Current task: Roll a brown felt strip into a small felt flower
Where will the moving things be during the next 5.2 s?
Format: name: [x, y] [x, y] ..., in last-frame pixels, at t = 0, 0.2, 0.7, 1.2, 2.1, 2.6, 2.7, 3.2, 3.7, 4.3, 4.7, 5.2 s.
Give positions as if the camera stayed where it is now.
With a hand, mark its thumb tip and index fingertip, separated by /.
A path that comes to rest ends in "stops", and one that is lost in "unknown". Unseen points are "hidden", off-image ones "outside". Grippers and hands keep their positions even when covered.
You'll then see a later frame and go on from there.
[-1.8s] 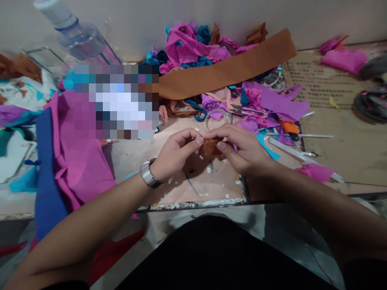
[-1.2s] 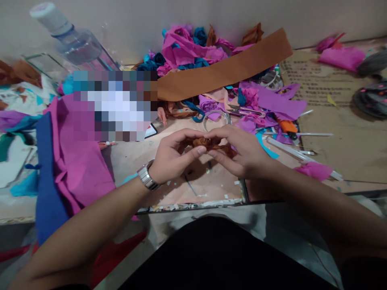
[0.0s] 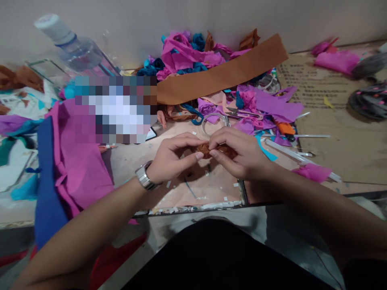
small rolled brown felt piece: [208, 151] [209, 150] [207, 150] [207, 149] [207, 149] [208, 149] [207, 148] [207, 151] [207, 147] [209, 149] [211, 143] [207, 145]
left hand: [205, 158]/[209, 145] [207, 160]/[210, 144] [207, 160]/[210, 144] [204, 158]/[202, 143] [204, 156]/[212, 138] [207, 159]/[204, 142] [206, 157]/[203, 142] [203, 154]/[204, 142] [203, 153]/[209, 139] [197, 141]/[198, 143] [203, 148]/[199, 153] [207, 155]/[201, 134]
right hand: [213, 154]/[212, 151] [211, 153]/[211, 152] [210, 155]/[210, 152] [208, 157]/[211, 149] [210, 153]/[212, 152] [207, 156]/[212, 151] [208, 155]/[212, 150] [210, 151]/[211, 148] [209, 152]/[208, 143] [213, 150]/[205, 137] [218, 143]/[210, 129] [210, 150]/[203, 139]

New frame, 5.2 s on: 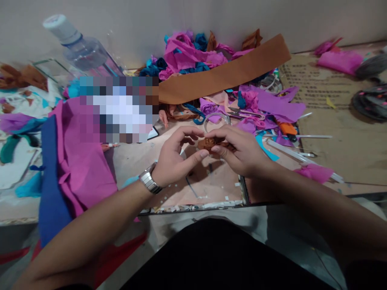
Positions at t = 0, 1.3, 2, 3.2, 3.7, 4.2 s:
left hand: [208, 154]/[203, 134] [207, 156]/[205, 140] [206, 155]/[205, 140] [208, 157]/[209, 141] [203, 154]/[202, 141] [201, 152]/[201, 140]
right hand: [212, 149]/[205, 138] [212, 152]/[212, 148] [213, 153]/[212, 150] [208, 156]/[211, 152] [210, 156]/[210, 153] [211, 153]/[209, 149]

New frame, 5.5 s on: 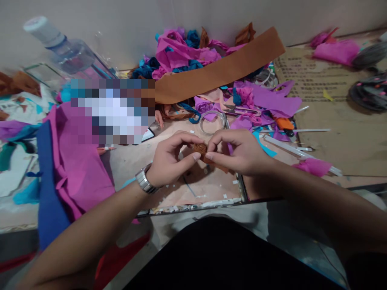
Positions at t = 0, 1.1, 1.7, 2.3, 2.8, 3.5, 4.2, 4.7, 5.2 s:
small rolled brown felt piece: [201, 151] [204, 150] [202, 149] [203, 152] [204, 153] [204, 156] [204, 150] [199, 139] [202, 139]
left hand: [200, 157]/[203, 142] [203, 157]/[208, 141] [201, 150]/[202, 138] [202, 152]/[206, 141] [201, 152]/[203, 139] [201, 158]/[207, 137] [199, 156]/[209, 140] [190, 145]/[193, 131] [190, 145]/[193, 122]
right hand: [207, 156]/[210, 156] [204, 155]/[211, 152] [207, 149]/[208, 149] [206, 150]/[210, 149] [204, 152]/[205, 147] [202, 152]/[206, 150] [206, 146]/[215, 135] [204, 145]/[216, 149] [203, 146]/[206, 148]

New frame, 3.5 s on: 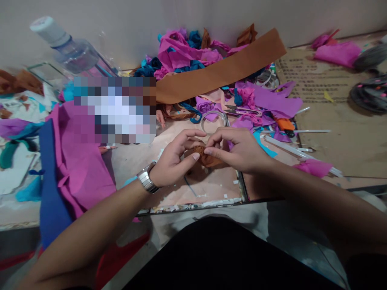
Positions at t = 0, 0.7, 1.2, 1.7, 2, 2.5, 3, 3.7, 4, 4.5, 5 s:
small rolled brown felt piece: [205, 155] [205, 150] [201, 139] [203, 138] [202, 142] [205, 152] [204, 147] [206, 145] [207, 144] [208, 149] [207, 149]
left hand: [203, 157]/[208, 137] [201, 156]/[210, 140] [192, 144]/[195, 130] [191, 145]/[195, 122] [194, 149]/[193, 119] [199, 154]/[199, 141] [202, 156]/[204, 137] [203, 154]/[203, 124] [203, 152]/[201, 139] [204, 153]/[205, 142] [203, 152]/[203, 139]
right hand: [204, 151]/[207, 150] [208, 145]/[216, 135] [206, 145]/[217, 149] [205, 146]/[207, 148] [207, 148]/[210, 129] [209, 148]/[204, 144] [208, 144]/[207, 142] [208, 144]/[199, 140] [209, 142]/[202, 137] [206, 144]/[208, 143] [205, 143]/[203, 137]

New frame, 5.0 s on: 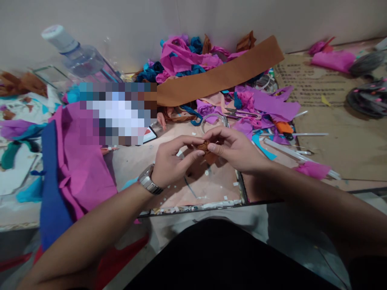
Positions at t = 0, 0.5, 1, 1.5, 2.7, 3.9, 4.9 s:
small rolled brown felt piece: [207, 151] [208, 152] [205, 151] [203, 144] [209, 140] [208, 141] [208, 148]
left hand: [204, 153]/[204, 141] [206, 155]/[201, 145] [207, 158]/[201, 148] [195, 141]/[193, 132] [200, 149]/[196, 144] [200, 149]/[198, 141] [200, 148]/[202, 141]
right hand: [205, 145]/[203, 140] [208, 148]/[205, 143] [204, 151]/[204, 147] [216, 142]/[217, 137] [212, 150]/[210, 149] [207, 145]/[209, 137] [207, 160]/[199, 140]

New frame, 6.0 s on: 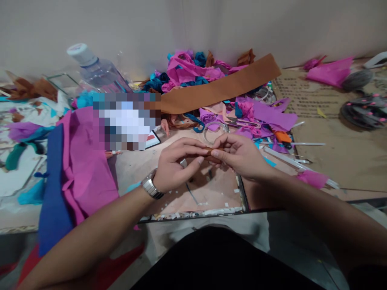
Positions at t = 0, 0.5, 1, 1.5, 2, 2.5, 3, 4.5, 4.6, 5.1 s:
small rolled brown felt piece: [210, 153] [209, 155] [211, 156] [206, 155] [207, 154] [207, 150] [203, 142] [205, 149] stops
left hand: [203, 160]/[210, 152] [206, 158]/[210, 152] [204, 153]/[205, 146] [205, 154]/[207, 148] [205, 159]/[210, 150] [203, 156]/[202, 147] [195, 146]/[192, 138] [201, 148]/[199, 145] stops
right hand: [210, 153]/[213, 148] [207, 155]/[214, 152] [208, 166]/[209, 154] [214, 162]/[211, 158] [209, 151]/[213, 150] [216, 143]/[218, 148] [217, 150]/[210, 144] [218, 155]/[217, 148] stops

